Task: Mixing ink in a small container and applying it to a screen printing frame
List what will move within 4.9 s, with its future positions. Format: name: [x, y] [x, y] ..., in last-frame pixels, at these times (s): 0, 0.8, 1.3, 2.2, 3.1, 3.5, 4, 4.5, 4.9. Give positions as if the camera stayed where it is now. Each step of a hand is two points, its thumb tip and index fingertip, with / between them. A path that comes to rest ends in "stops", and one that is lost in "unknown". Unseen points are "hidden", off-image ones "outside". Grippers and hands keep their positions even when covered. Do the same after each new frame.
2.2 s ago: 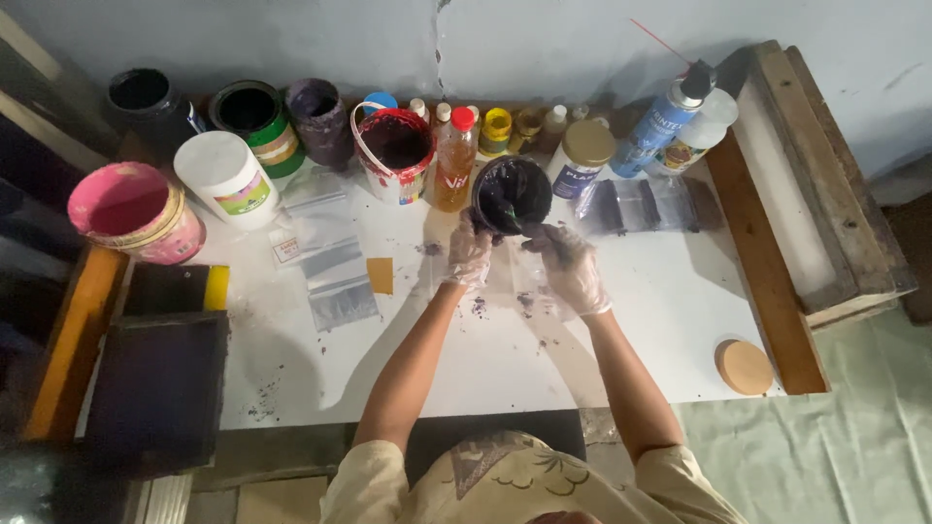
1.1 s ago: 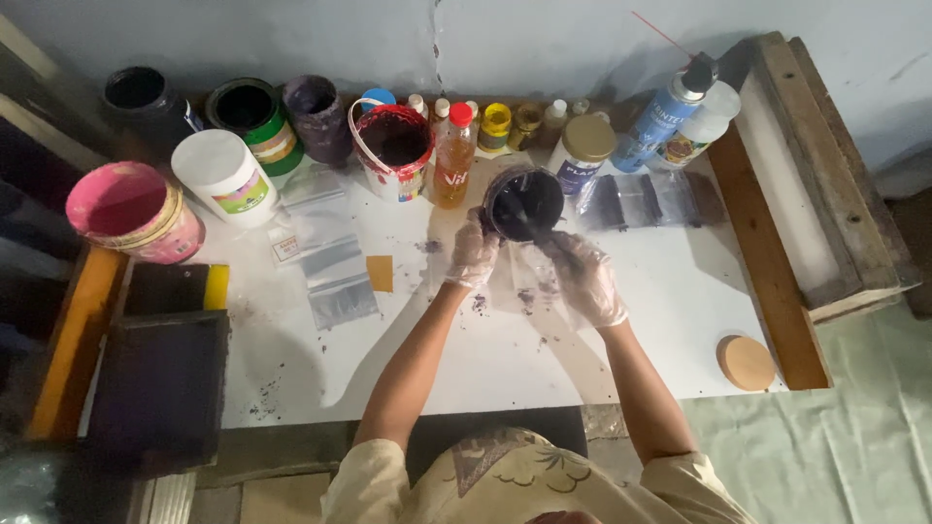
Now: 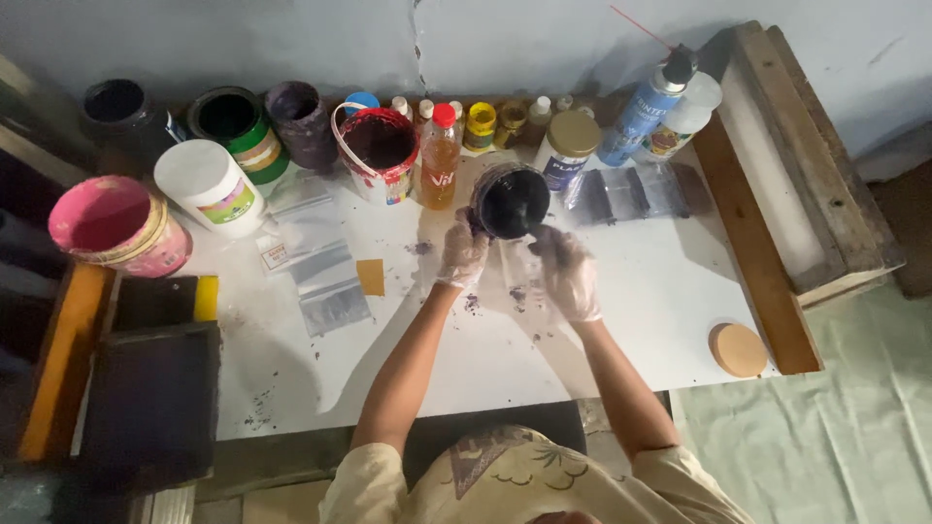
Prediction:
small tub of dark purple ink: [511, 201] [509, 199] [502, 196] [498, 191] [494, 189] [494, 186] [504, 191] stops
ink-stained spatula with green handle: [533, 229] [531, 213] [534, 211] [535, 206] [534, 215] [531, 198] [526, 191] [521, 212] [523, 206]
left hand: [481, 228]/[476, 215] [483, 228]/[476, 212] [479, 224]/[473, 211] [482, 224]/[470, 207] [470, 228]/[473, 222] [486, 219]/[466, 200] [485, 223]/[473, 203] [482, 222]/[466, 197] [485, 223]/[477, 204]
right hand: [540, 230]/[529, 230] [523, 232]/[526, 223] [521, 230]/[520, 226] [520, 238]/[518, 223] [532, 241]/[529, 234] [544, 231]/[529, 214] [536, 214]/[523, 200] [521, 237]/[513, 222] [514, 232]/[507, 214]

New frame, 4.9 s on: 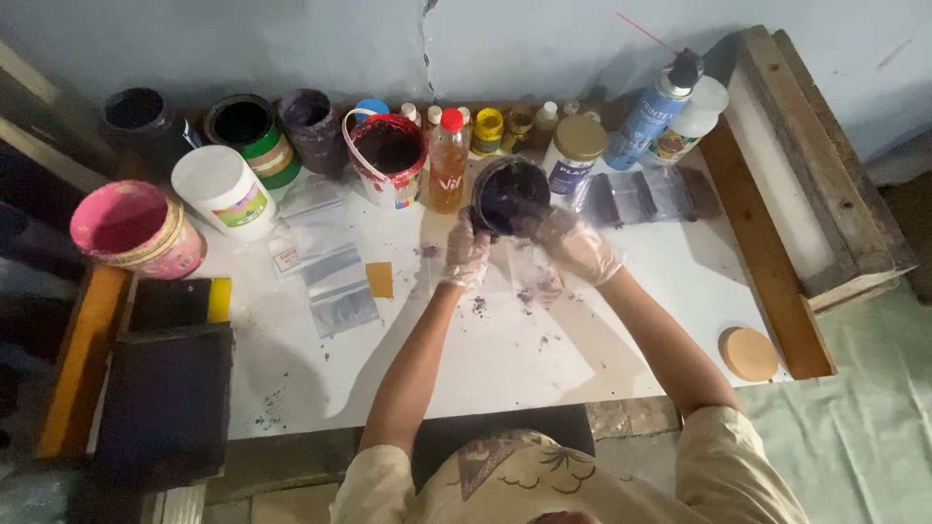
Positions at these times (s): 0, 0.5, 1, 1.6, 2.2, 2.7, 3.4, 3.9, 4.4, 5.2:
ink-stained spatula with green handle: [527, 211] [548, 207] [542, 228] [546, 219] [541, 217] [550, 209] [524, 228] [529, 226] [530, 225] [517, 225]
left hand: [490, 227]/[482, 209] [492, 228]/[485, 214] [490, 231]/[483, 215] [493, 231]/[482, 211] [492, 233]/[476, 214] [484, 224]/[478, 211] [484, 224]/[464, 201] [485, 224]/[474, 204] [482, 224]/[470, 202] [486, 227]/[482, 210]
right hand: [519, 236]/[512, 219] [545, 227]/[547, 217] [540, 250]/[538, 232] [543, 231]/[546, 223] [561, 220]/[552, 220] [584, 211]/[577, 209] [537, 245]/[536, 242] [544, 233]/[530, 232] [554, 225]/[537, 223] [520, 253]/[519, 243]

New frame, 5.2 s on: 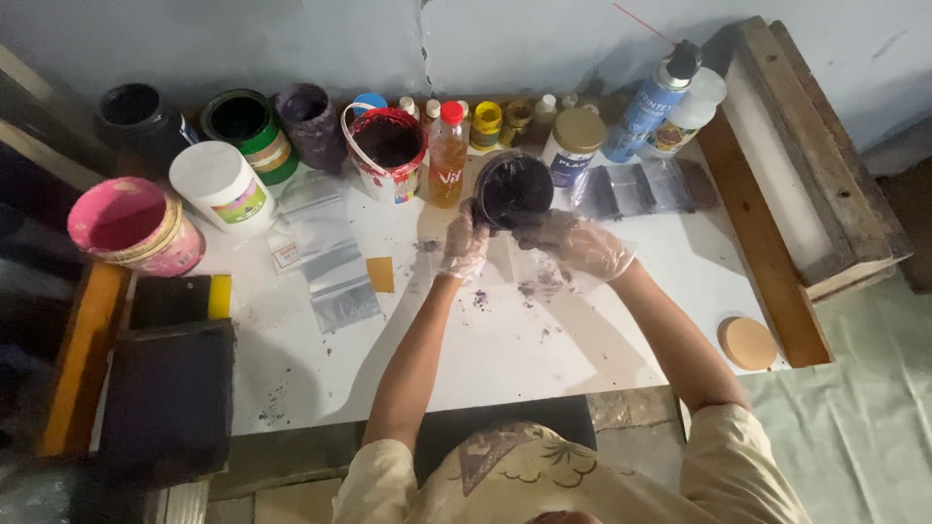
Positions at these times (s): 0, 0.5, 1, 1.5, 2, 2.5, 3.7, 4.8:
ink-stained spatula with green handle: [521, 218] [532, 212] [540, 195] [536, 213] [527, 222] [530, 224] [543, 210] [535, 214]
right hand: [525, 246]/[524, 236] [534, 224]/[525, 206] [516, 205]/[526, 209] [521, 235]/[525, 233] [528, 242]/[535, 237] [522, 237]/[541, 240] [578, 226]/[570, 224] [550, 227]/[544, 228]

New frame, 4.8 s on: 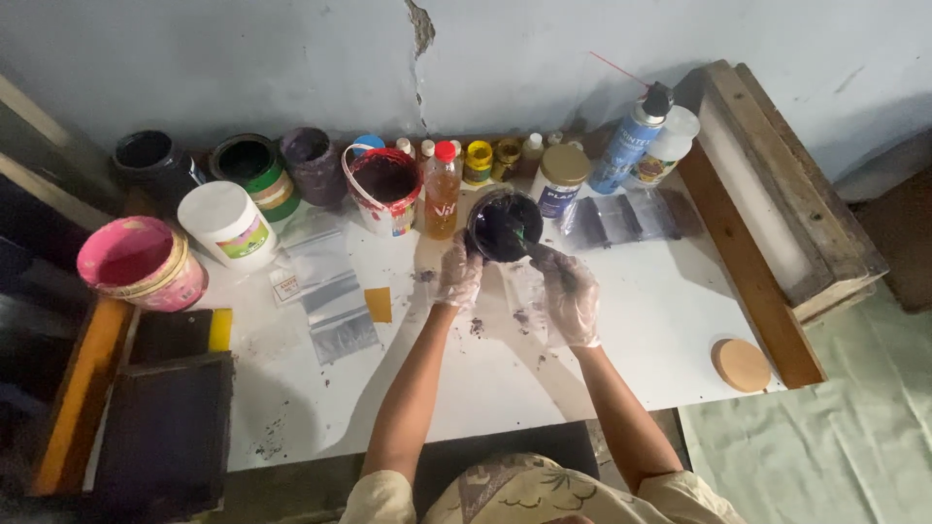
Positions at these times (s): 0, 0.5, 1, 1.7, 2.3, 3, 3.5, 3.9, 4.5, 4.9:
small tub of dark purple ink: [504, 226] [503, 226] [501, 220] [509, 226] [497, 212] [493, 198] stops
ink-stained spatula with green handle: [526, 245] [511, 258] [503, 253] [524, 244] [535, 239] [535, 192] stops
small dark screen printing frame: [165, 437] [165, 437] [165, 437] [165, 437] [165, 437] [165, 437] [165, 437] [165, 437] [173, 428] [184, 413]
left hand: [481, 249]/[473, 233] [478, 248]/[474, 235] [482, 250]/[470, 230] [488, 249]/[479, 232] [471, 240]/[472, 231] [468, 229]/[465, 232] [382, 314]/[388, 312] [142, 459]/[138, 477] [102, 458]/[83, 449] [135, 443]/[115, 449]
right hand: [539, 256]/[534, 257] [519, 267]/[515, 262] [505, 280]/[504, 272] [512, 270]/[503, 259] [528, 249]/[564, 204] [555, 266]/[557, 248] [415, 317]/[409, 312] [268, 434]/[267, 434] [219, 440]/[242, 435] [235, 418]/[248, 420]

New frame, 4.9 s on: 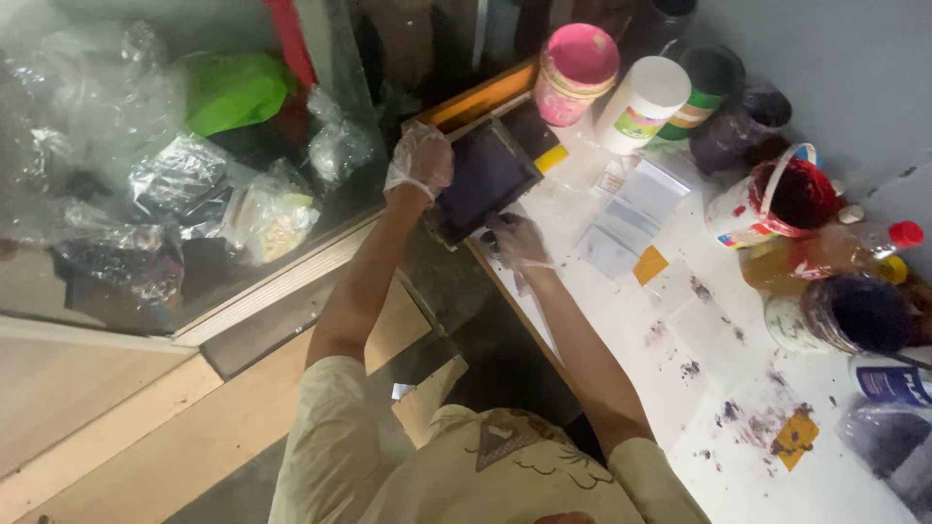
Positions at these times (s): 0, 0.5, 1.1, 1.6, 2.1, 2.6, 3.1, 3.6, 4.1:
small dark screen printing frame: [479, 178] [528, 182] [727, 347] [747, 388] [720, 353] [758, 384] [758, 416] [726, 373] [751, 385]
left hand: [447, 162]/[439, 153] [489, 171]/[477, 142] [700, 312]/[675, 296] [701, 354]/[690, 341] [688, 321]/[662, 314] [730, 360]/[707, 344] [730, 394]/[705, 374] [707, 353]/[685, 340] [718, 364]/[694, 347]
right hand: [490, 214]/[489, 223] [543, 226]/[545, 241] [746, 384]/[743, 400] [791, 432]/[775, 443] [734, 388]/[728, 399] [786, 426]/[781, 434] [790, 464]/[789, 470] [741, 418]/[744, 431] [782, 432]/[785, 440]

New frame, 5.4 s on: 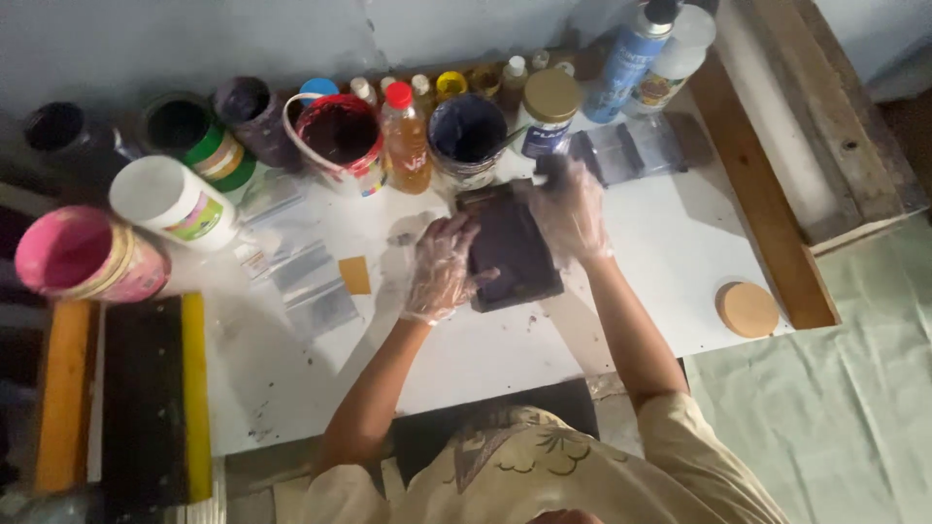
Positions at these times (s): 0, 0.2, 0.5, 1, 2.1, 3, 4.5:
ink-stained spatula with green handle: [514, 135] [507, 150] [505, 139] [520, 157] [550, 246] [550, 247] [540, 247]
right hand: [518, 187]/[533, 169] [481, 153]/[489, 137] [501, 133]/[497, 143] [527, 156]/[526, 162] [562, 248]/[558, 247] [564, 251]/[557, 250] [543, 256]/[546, 252]

